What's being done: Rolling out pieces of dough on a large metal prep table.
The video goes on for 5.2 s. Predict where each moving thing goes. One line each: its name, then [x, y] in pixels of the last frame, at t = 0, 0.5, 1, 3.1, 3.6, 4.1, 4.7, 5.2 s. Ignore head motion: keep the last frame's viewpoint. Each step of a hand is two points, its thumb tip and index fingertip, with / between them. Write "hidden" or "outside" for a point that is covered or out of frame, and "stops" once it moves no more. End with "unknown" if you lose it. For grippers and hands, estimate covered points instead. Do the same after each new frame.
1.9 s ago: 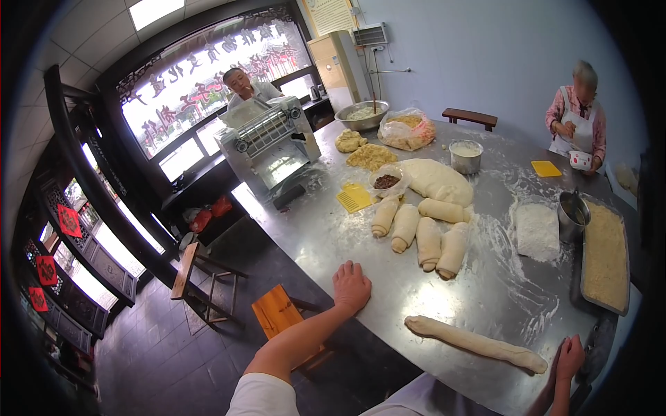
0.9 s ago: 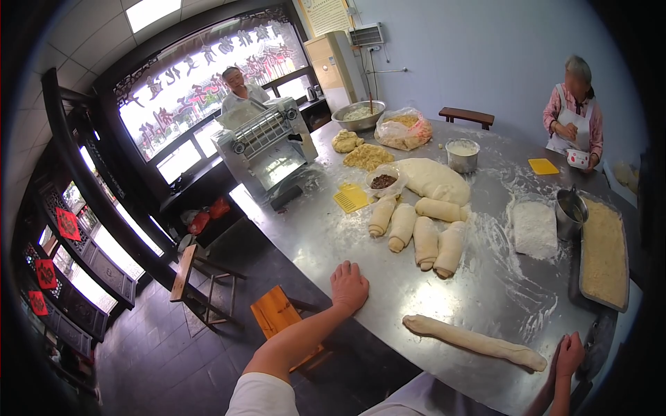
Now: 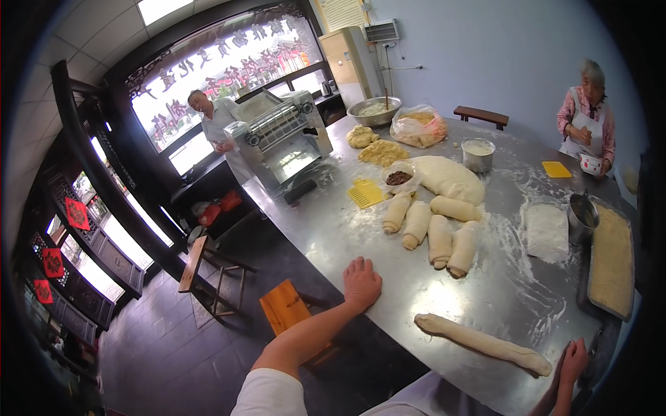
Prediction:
left hand: [376, 274]/[370, 264] [376, 274]/[371, 263] [375, 274]/[370, 263] [376, 284]/[368, 277] [387, 285]/[376, 274] [359, 289]/[353, 280] [350, 270]/[344, 260] [359, 280]/[355, 275]

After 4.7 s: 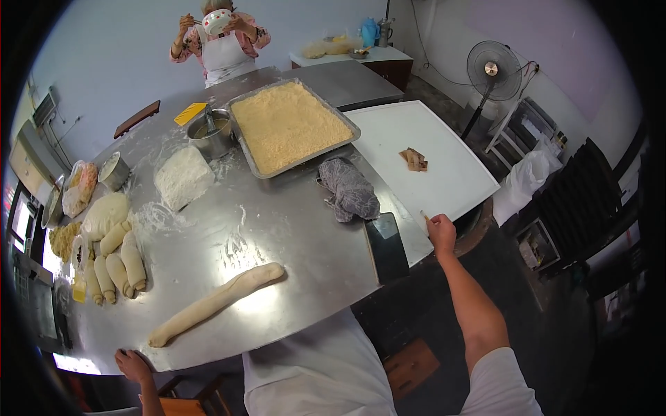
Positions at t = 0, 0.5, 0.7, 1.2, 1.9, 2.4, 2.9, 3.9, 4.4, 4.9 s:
left hand: [126, 352]/[118, 350] [131, 353]/[127, 353] [139, 351]/[132, 348] [143, 338]/[129, 330] [144, 336]/[131, 329] [140, 348]/[127, 339] stops
right hand: [429, 222]/[433, 222] [442, 200]/[439, 200] [370, 209]/[368, 211] [288, 205]/[294, 204] [286, 209]/[295, 212] [262, 224]/[275, 228] [262, 224]/[274, 228] [265, 221]/[277, 225] stops

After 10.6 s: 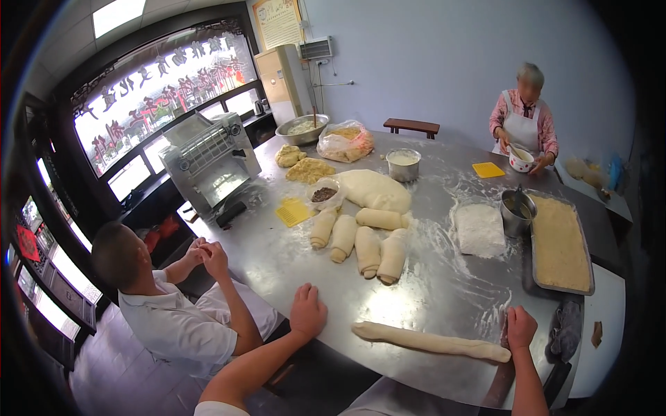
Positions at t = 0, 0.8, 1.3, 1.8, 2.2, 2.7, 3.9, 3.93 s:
long dough log: [432, 343] [432, 343] [432, 343] [432, 343] [436, 340] [430, 341] [443, 302] [441, 302]
left hand: [320, 302]/[315, 289] [316, 302]/[313, 290] [312, 300]/[314, 288] [323, 302]/[324, 291] [374, 309]/[376, 300] [390, 311]/[381, 318] [427, 300]/[415, 300] [427, 300]/[416, 300]
right hand: [511, 309]/[516, 318] [510, 310]/[515, 319] [511, 309]/[515, 319] [514, 309]/[516, 320] [501, 332]/[500, 335] [474, 344]/[484, 342] [473, 296]/[483, 299] [476, 294]/[485, 296]

